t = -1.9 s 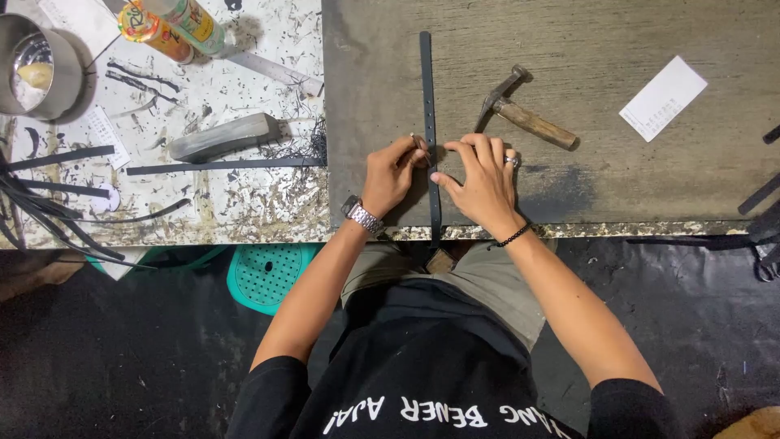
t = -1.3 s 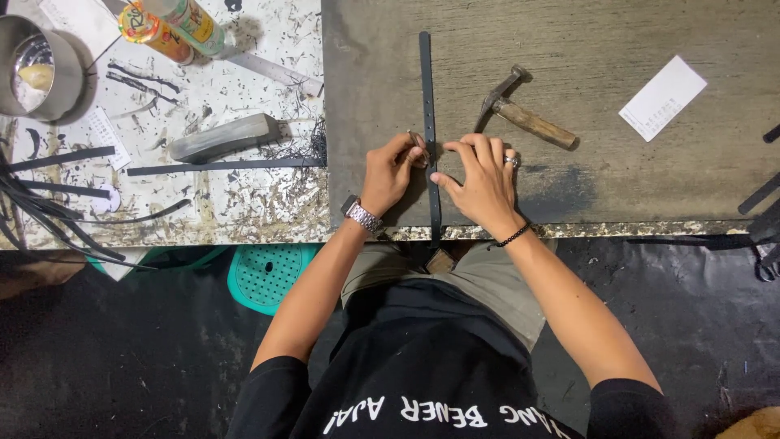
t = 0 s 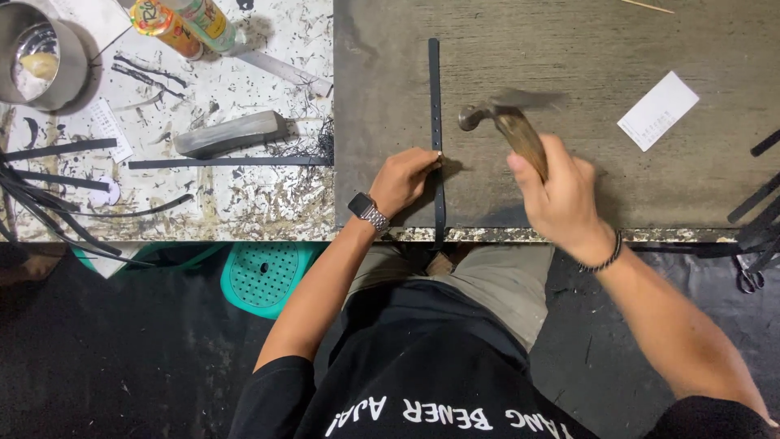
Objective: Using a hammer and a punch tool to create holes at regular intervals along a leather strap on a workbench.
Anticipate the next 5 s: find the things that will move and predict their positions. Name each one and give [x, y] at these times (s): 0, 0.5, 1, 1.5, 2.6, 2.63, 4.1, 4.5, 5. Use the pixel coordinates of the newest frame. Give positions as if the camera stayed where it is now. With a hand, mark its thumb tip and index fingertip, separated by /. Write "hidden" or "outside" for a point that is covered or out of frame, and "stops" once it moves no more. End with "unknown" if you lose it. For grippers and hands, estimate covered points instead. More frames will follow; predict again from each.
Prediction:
wooden-handled hammer: [517, 132] [557, 165] [513, 117] [499, 116] [499, 116] [499, 116] [498, 158] [499, 154] [534, 115]
thin metal hole punch: [438, 159] [440, 160] [440, 158] [403, 115] [425, 152] [425, 152] [440, 156] [440, 157] [437, 149]
left hand: [428, 163]/[440, 158] [428, 161]/[442, 159] [437, 163]/[442, 158] [395, 111]/[406, 117] [427, 151]/[429, 152] [427, 150]/[430, 152] [430, 161]/[443, 160] [433, 163]/[441, 160] [438, 156]/[443, 155]
right hand: [515, 158]/[520, 157] [486, 184]/[501, 190] [503, 144]/[529, 117] [435, 187]/[464, 142] [431, 178]/[469, 137] [431, 178]/[469, 137] [500, 184]/[510, 173] [493, 180]/[507, 165] [440, 190]/[463, 143]

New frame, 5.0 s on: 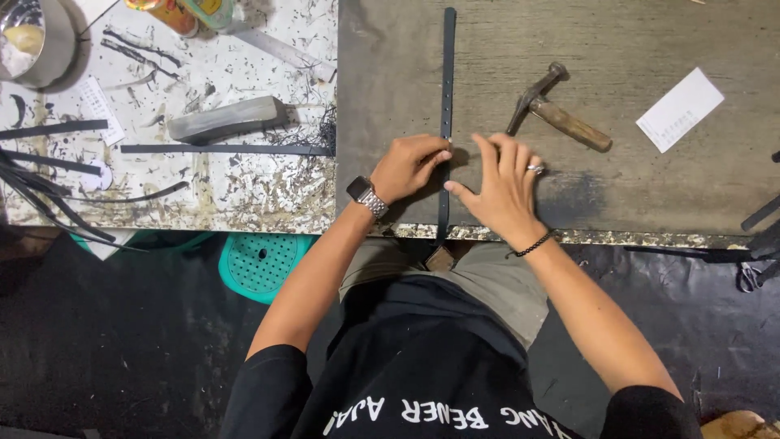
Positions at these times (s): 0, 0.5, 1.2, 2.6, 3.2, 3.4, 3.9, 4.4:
wooden-handled hammer: [551, 112] [551, 112] [551, 112] [552, 123] [487, 182] [505, 179] [517, 165] [543, 191]
thin metal hole punch: [447, 145] [429, 136] [434, 156] [445, 160] [445, 166] stops
left hand: [449, 153]/[454, 152] [431, 131]/[436, 141] [435, 151]/[437, 162] [444, 168]/[446, 163] [440, 170]/[447, 172] stops
right hand: [448, 188]/[475, 139] [451, 185]/[455, 150] [453, 181]/[453, 154] [549, 136]/[565, 129] [484, 204]/[499, 177] [495, 203]/[504, 174] [505, 194]/[517, 171] [510, 210]/[517, 204]

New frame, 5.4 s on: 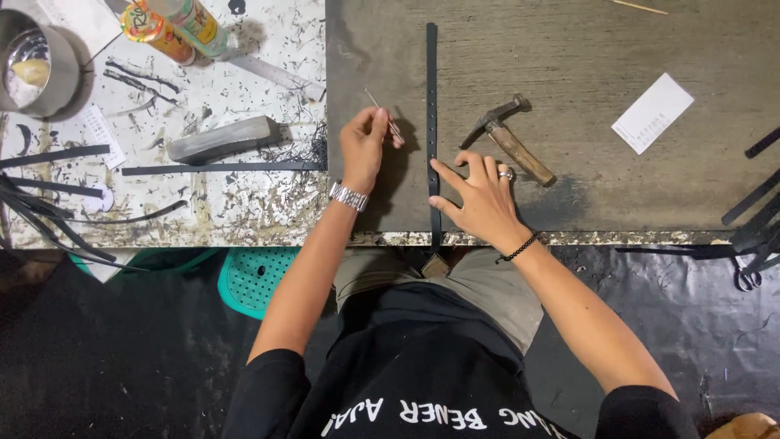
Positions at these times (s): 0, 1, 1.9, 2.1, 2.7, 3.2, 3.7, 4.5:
wooden-handled hammer: [507, 139] [507, 139] [507, 139] [507, 139] [514, 129] [472, 174] [491, 149] [514, 129]
thin metal hole punch: [384, 115] [417, 154] [421, 154] [422, 155] [435, 161] [434, 164] [436, 164] [409, 131]
black leather strap with punched holes: [433, 144] [431, 125] stops
left hand: [380, 109]/[390, 120] [421, 154]/[421, 158] [424, 156]/[424, 159] [424, 160]/[425, 162] [425, 165]/[434, 164] [421, 166]/[432, 169] [426, 166]/[435, 164] [400, 118]/[408, 127]
right hand: [434, 202]/[435, 166] [433, 194]/[437, 157] [433, 193]/[437, 158] [434, 192]/[437, 156] [514, 145]/[525, 143] [474, 199]/[487, 190] [489, 174]/[499, 172] [433, 194]/[436, 163]

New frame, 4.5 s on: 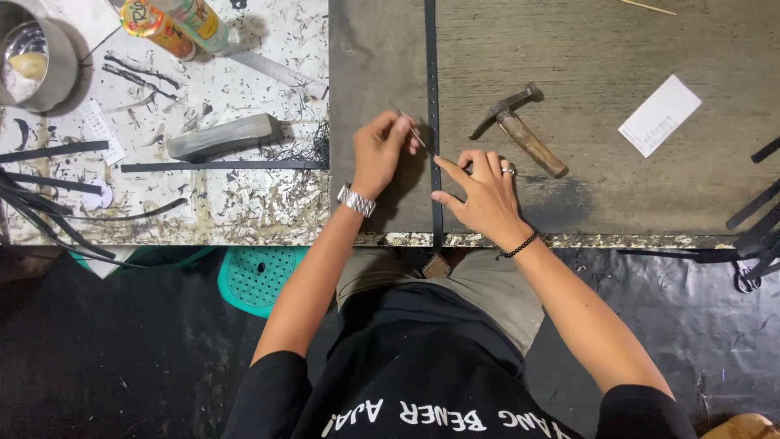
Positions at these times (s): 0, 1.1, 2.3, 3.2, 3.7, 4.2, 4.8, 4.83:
wooden-handled hammer: [518, 129] [518, 129] [523, 128] [489, 167] [474, 175] [477, 171] [518, 136] [518, 136]
thin metal hole punch: [412, 130] [423, 158] [435, 165] [437, 163] [436, 169] [438, 167] [431, 162] [423, 152]
left hand: [403, 117]/[412, 127] [427, 157]/[430, 163] [424, 173]/[435, 168] [424, 169]/[438, 168] [427, 171]/[440, 171] [429, 170]/[436, 173] [433, 159]/[431, 170] [429, 155]/[430, 168]
right hand: [435, 195]/[439, 164] [433, 187]/[440, 159] [525, 147]/[542, 136] [488, 190]/[501, 178] [477, 197]/[494, 198] [480, 197]/[498, 192] [431, 198]/[463, 154] [431, 197]/[464, 153]

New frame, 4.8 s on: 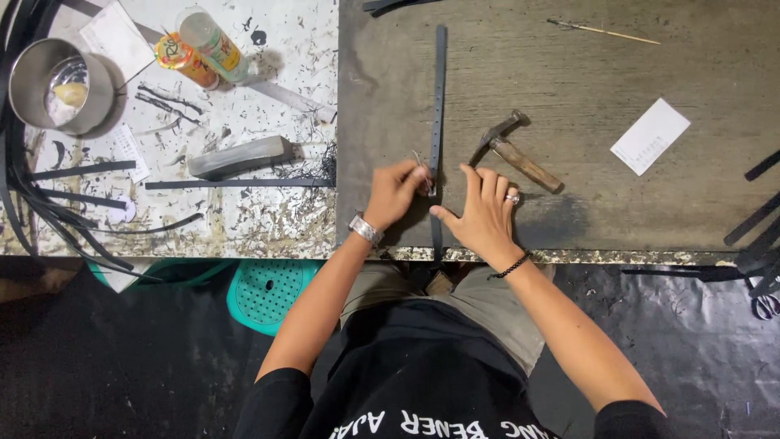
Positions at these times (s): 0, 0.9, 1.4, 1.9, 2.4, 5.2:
thin metal hole punch: [423, 168] [398, 168] [418, 174] [399, 170] [394, 175] [417, 159]
black leather strap with punched holes: [436, 146] [434, 151] [437, 179] [427, 202] [432, 216] hidden
left hand: [429, 170]/[429, 183] [408, 178]/[406, 176] [432, 173]/[433, 171] [403, 188]/[405, 190] [385, 201]/[393, 206] outside
right hand: [432, 211]/[462, 170] [433, 202]/[440, 189] [480, 235]/[474, 229] [530, 249]/[523, 246] [537, 249]/[533, 244] outside

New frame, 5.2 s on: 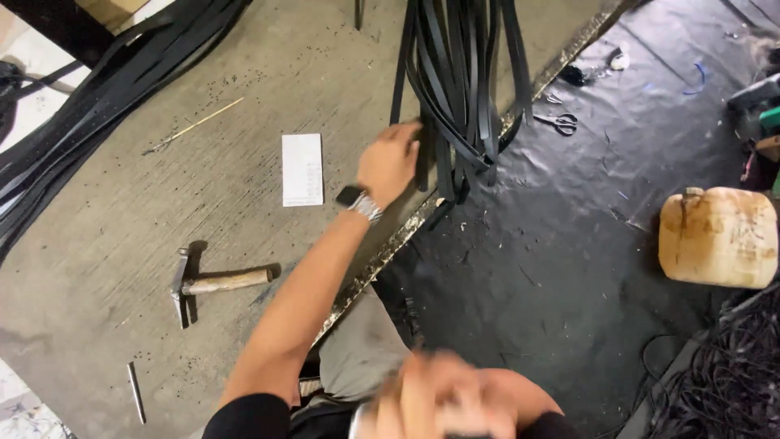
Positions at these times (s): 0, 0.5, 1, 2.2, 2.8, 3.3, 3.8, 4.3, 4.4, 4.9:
long plain black leather strap: hidden hidden hidden [342, 192] [328, 418] outside [280, 436] [186, 402] [157, 372] [72, 407]
left hand: [414, 143]/[422, 129] [430, 148]/[444, 142] [423, 158]/[414, 152] [254, 373]/[271, 360] [143, 435]/outside [221, 409]/[238, 418] [221, 412]/[255, 422] [188, 423]/outside [217, 433]/outside [216, 432]/[245, 419]
right hand: [499, 397]/[476, 384] [495, 199]/[495, 196] [427, 192]/[431, 176] [314, 285]/[312, 295] [275, 425]/[289, 421] [251, 425]/outside outside outside outside [274, 437]/outside

